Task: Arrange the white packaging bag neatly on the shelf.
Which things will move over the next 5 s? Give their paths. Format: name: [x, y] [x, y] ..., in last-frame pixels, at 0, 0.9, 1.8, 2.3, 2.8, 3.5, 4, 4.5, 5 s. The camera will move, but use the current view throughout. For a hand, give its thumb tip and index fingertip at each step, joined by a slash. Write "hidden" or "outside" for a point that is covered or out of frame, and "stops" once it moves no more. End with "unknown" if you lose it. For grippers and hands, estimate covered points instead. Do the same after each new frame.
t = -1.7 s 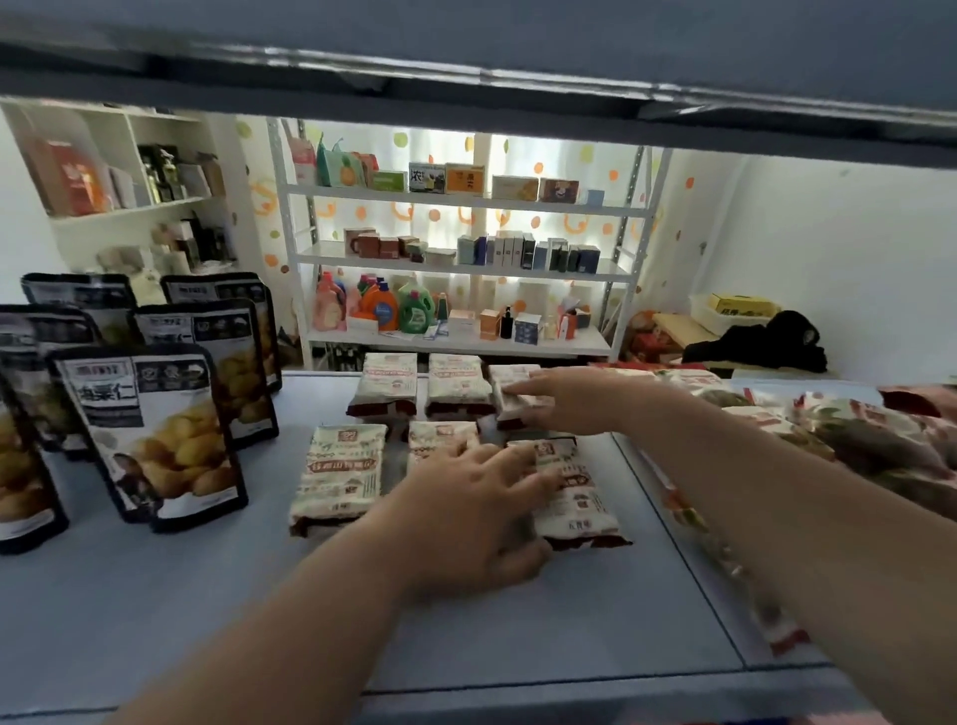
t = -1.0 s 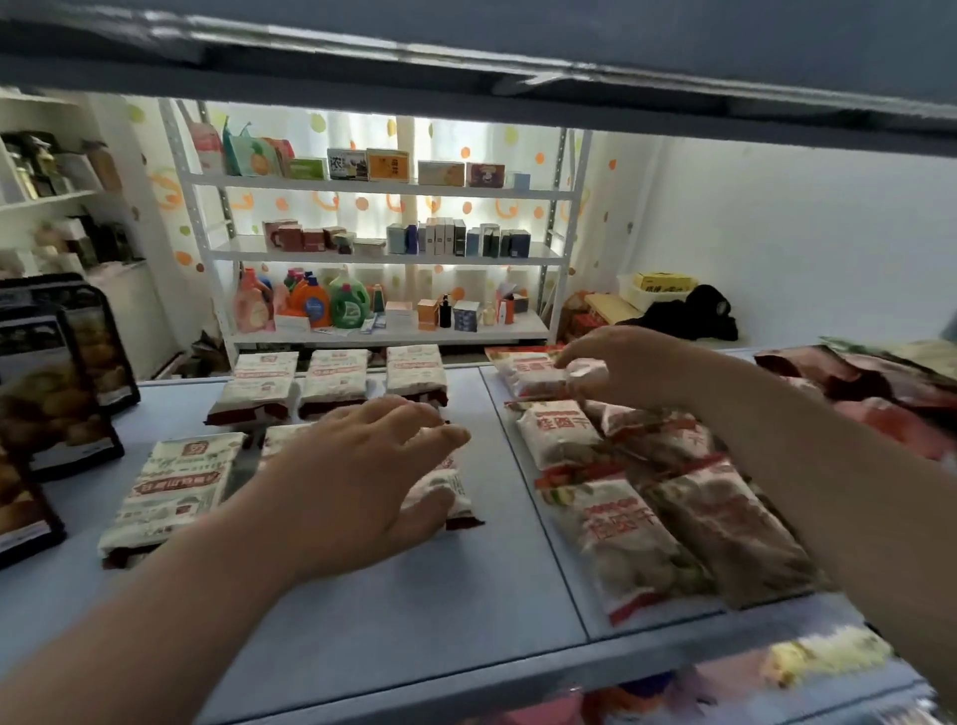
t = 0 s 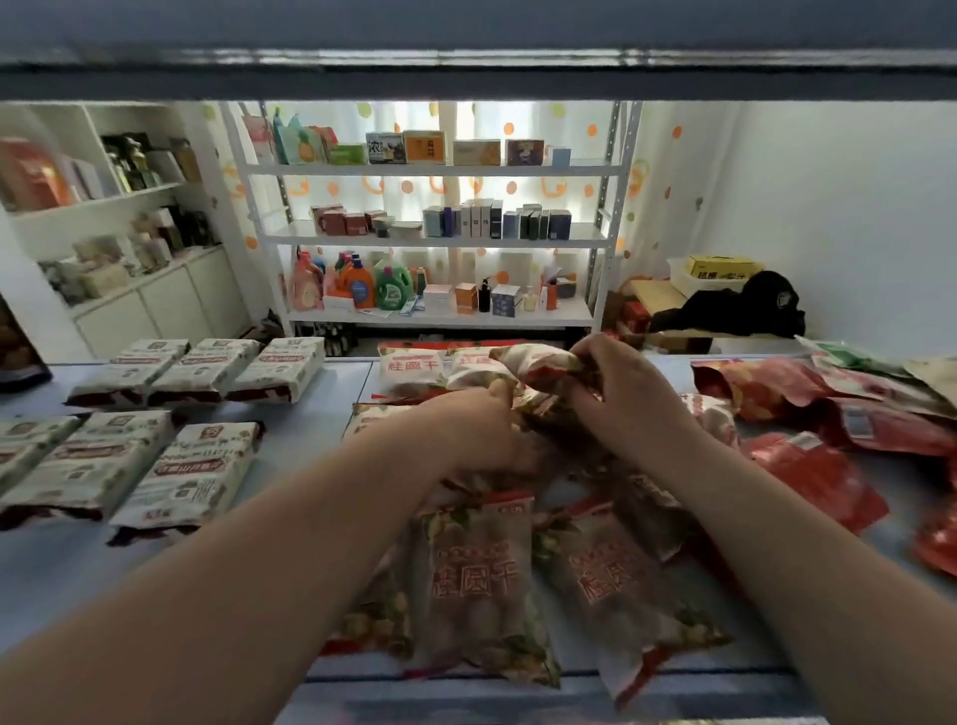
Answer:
white dried longan bag with red trim: [546, 371] [612, 373] [669, 314] [623, 352] [603, 406] [609, 399] [565, 423] [542, 443] [559, 448]
white dried longan bag with red trim: [501, 466] [499, 463] [567, 356] [539, 379] [549, 374] [546, 366] [555, 366] stops
white dried longan bag with red trim: hidden hidden [487, 456] [487, 456] [487, 456] [487, 456] [497, 446] [479, 439] [467, 436]
left hand: [545, 462]/[511, 387] [523, 435]/[519, 403] [558, 376]/[556, 329] [569, 377]/[551, 352] [529, 363]/[534, 354] [534, 369]/[538, 327] [500, 479]/[526, 436] [485, 465]/[507, 419] [509, 571]/[561, 487]
right hand: [555, 382]/[564, 361] [619, 373]/[631, 365] [653, 348]/[686, 324] [617, 387]/[651, 359] [618, 448]/[621, 398] [625, 399]/[636, 400] [592, 438]/[590, 429] [565, 467]/[550, 448] [652, 527]/[633, 480]

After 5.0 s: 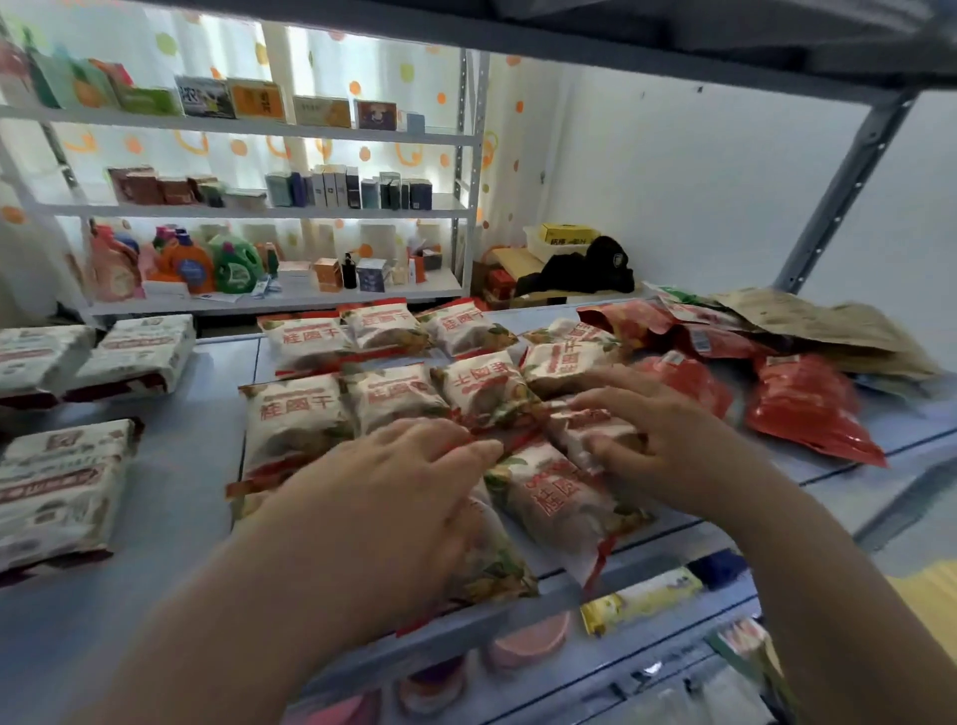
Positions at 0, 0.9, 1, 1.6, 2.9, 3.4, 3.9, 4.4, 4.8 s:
white dried longan bag with red trim: [573, 333] hidden hidden [559, 303] [533, 322] stops
white dried longan bag with red trim: [594, 433] [605, 435] [605, 435] [605, 435] [605, 435] [583, 451] [602, 444] [590, 458] [581, 448]
white dried longan bag with red trim: [561, 501] [561, 501] [561, 501] [561, 501] [561, 501] [587, 501] [545, 494] [545, 500] [561, 496]
left hand: [494, 493]/[523, 412] [606, 367]/[591, 323] [622, 355]/[571, 323] [597, 365]/[592, 334] [583, 362]/[582, 326] [676, 521]/[588, 462] [582, 543]/[534, 479] [570, 555]/[539, 482] [574, 554]/[548, 470]
right hand: [588, 437]/[562, 405] [610, 368]/[557, 332] [591, 358]/[555, 330] [581, 287]/[568, 297] [549, 327]/[518, 306] [635, 467]/[571, 404] [651, 470]/[625, 424] [631, 504]/[608, 430] [638, 484]/[609, 421]

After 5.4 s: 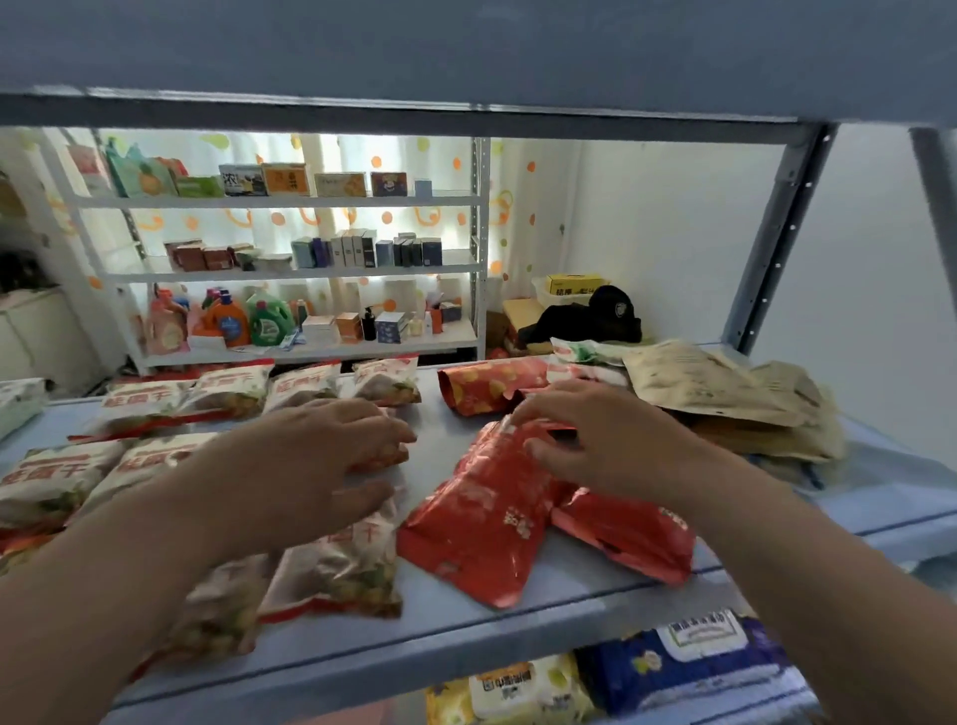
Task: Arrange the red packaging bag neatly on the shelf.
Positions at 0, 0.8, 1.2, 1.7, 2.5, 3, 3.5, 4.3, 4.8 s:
red chestnut pouch: [490, 384] [485, 395] [477, 395] [461, 312] [446, 327] [447, 329] [452, 330] stops
red chestnut pouch: [548, 409] [558, 404] [553, 396] [576, 348] [524, 323] [521, 318] [538, 318] [550, 323] [553, 328]
left hand: [399, 487]/[425, 438] [489, 381]/[481, 375] [505, 382]/[472, 371] [465, 302]/[460, 287] [446, 304]/[443, 286] [436, 304]/[433, 286] [434, 306]/[431, 285] [435, 307]/[435, 287] [439, 302]/[411, 279]
right hand: [526, 444]/[505, 420] [568, 429]/[534, 386] [587, 403]/[566, 379] [547, 313]/[548, 312] [558, 314]/[527, 288] [550, 286]/[537, 279] [563, 283]/[546, 275] [575, 283]/[559, 279] [563, 307]/[558, 271]

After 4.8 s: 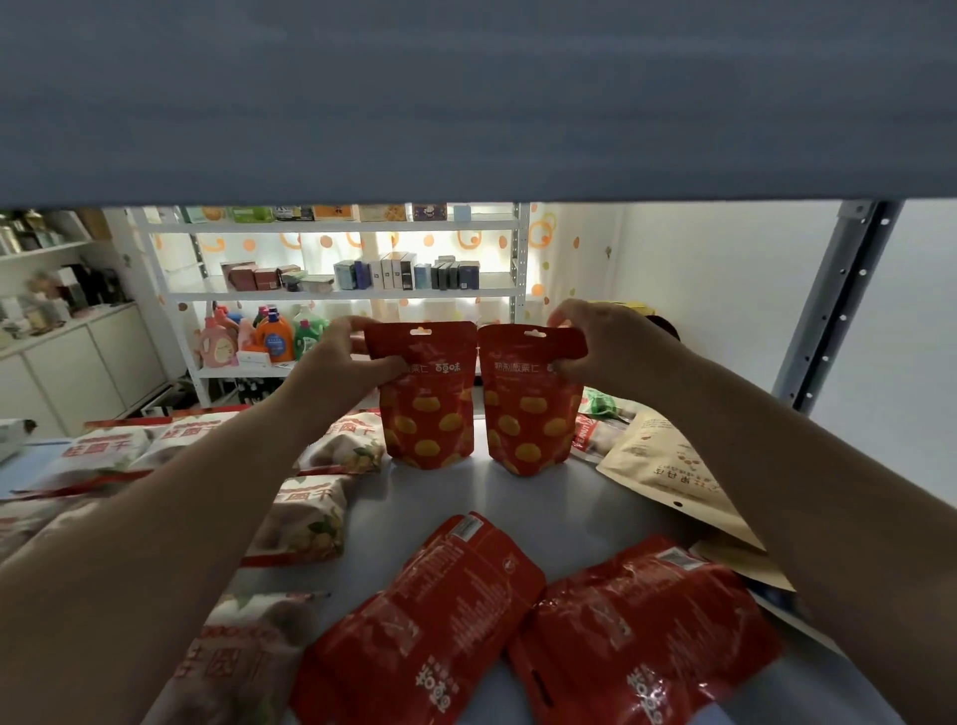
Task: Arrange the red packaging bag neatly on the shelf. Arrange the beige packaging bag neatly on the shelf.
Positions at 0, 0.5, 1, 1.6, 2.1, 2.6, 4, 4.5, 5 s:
red chestnut pouch: [426, 395] [423, 364] stops
red chestnut pouch: [531, 399] [536, 369] stops
red chestnut pouch: [423, 625] [442, 651] [451, 679] [450, 692] [400, 502] [411, 489] [423, 474] stops
red chestnut pouch: [643, 631] [632, 679] [641, 708] outside [566, 521] [565, 485] [608, 459] stops
large tan kraft snack pouch: [670, 471] [670, 471] [670, 471] [670, 471] [670, 471] [670, 471] [670, 471] [765, 450] [840, 377]
beige pouch with round fruit picture: [740, 559] [740, 559] [740, 559] [740, 559] [740, 559] [740, 559] [740, 559] [882, 541] outside
left hand: [406, 359]/[382, 330] [482, 643]/[470, 516] outside/[474, 667] outside [371, 448]/[384, 431] [377, 439]/[383, 391] [729, 572]/[767, 526] [723, 472]/[719, 467] [826, 299]/[849, 293]
right hand: [553, 368]/[551, 325] [539, 576]/[502, 513] outside/[549, 630] outside/[568, 715] [569, 438]/[581, 400] [582, 460]/[575, 405] outside/[913, 527] [920, 563]/[901, 556] outside

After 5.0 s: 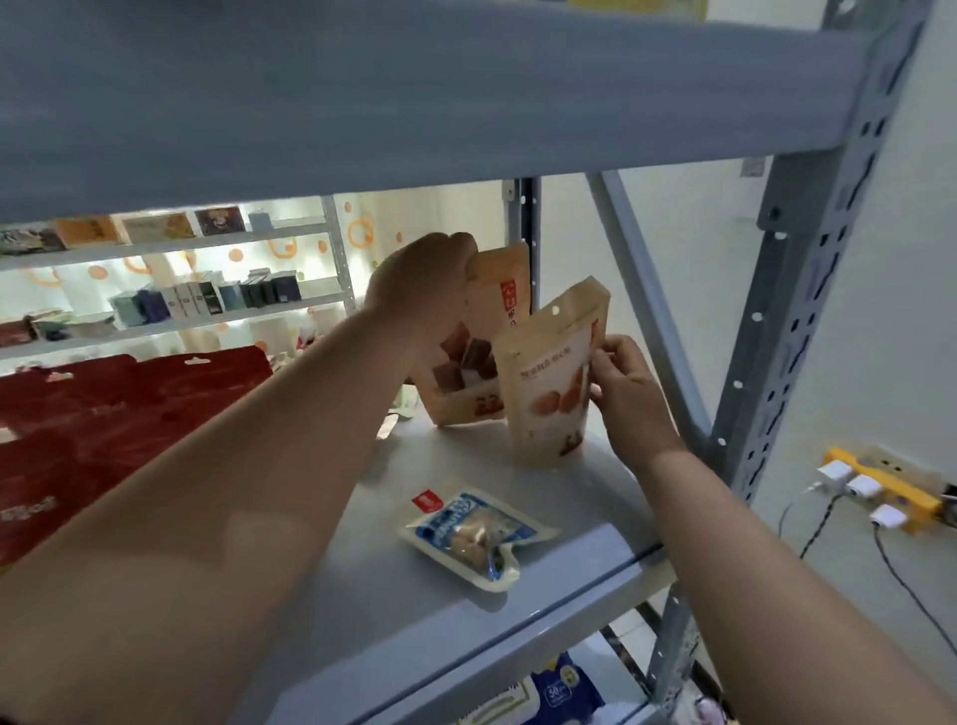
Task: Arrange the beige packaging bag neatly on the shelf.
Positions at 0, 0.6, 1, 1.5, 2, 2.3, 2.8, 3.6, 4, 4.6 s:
large tan kraft snack pouch: [476, 341] [509, 329] [496, 327] [500, 329] [511, 330] [504, 328] stops
small blue snack packet: [474, 535] [474, 535] [474, 535] [474, 535] [474, 535] [474, 535] [444, 547] [438, 548] [434, 557] [433, 571]
small red and white snack packet: [335, 437] [335, 437] [335, 437] [335, 437] [335, 437] [335, 437] [335, 437] [356, 466] stops
small green and white snack packet: [359, 404] [359, 404] [359, 404] [359, 404] [359, 404] [359, 404] [359, 404] [359, 404] [424, 441] [378, 415]
left hand: [449, 278]/[460, 271] [516, 250]/[493, 232] [489, 389]/[495, 378] [480, 411]/[493, 389] [486, 411]/[484, 396] [478, 414]/[450, 383] [432, 555]/[450, 520] [414, 572]/[432, 527] [429, 588]/[432, 496] [411, 598]/[419, 531]
right hand: [593, 353]/[580, 361] [603, 367]/[585, 366] [594, 392]/[580, 395] [596, 391]/[583, 391] [596, 392]/[580, 386] [589, 385]/[579, 366] [437, 444]/[410, 419] [348, 478]/[361, 438] [396, 440]/[381, 424] [361, 404]/[359, 390]

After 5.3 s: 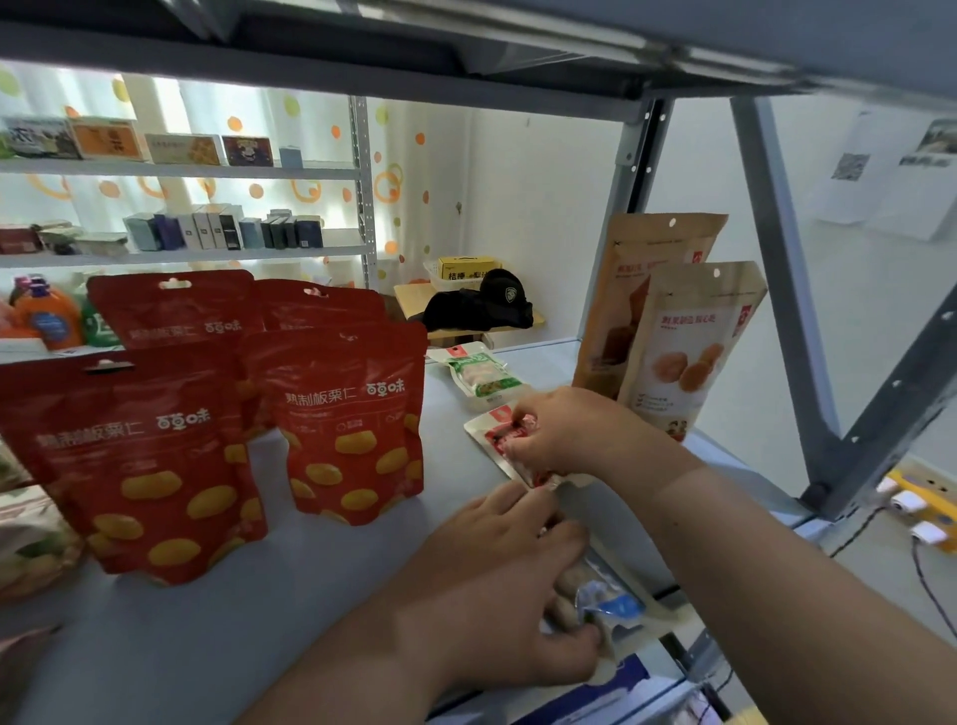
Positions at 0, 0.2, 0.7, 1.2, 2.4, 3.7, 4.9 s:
small blue snack packet: [601, 595] [603, 589] [589, 547] [604, 538] [607, 569] [610, 528] [610, 545]
small red and white snack packet: [508, 441] [515, 439] [590, 457] [547, 459] [544, 447] [572, 445] [523, 432]
left hand: [608, 622]/[589, 550] [614, 608]/[597, 542] [554, 406]/[559, 385] [534, 419]/[518, 395] [529, 411]/[522, 390] [579, 406]/[562, 390] [607, 582]/[603, 506]
right hand: [502, 438]/[505, 410] [521, 424]/[519, 398] [589, 551]/[579, 498] [611, 550]/[590, 505] [560, 512]/[557, 454] [648, 494]/[607, 453] [559, 453]/[524, 445]

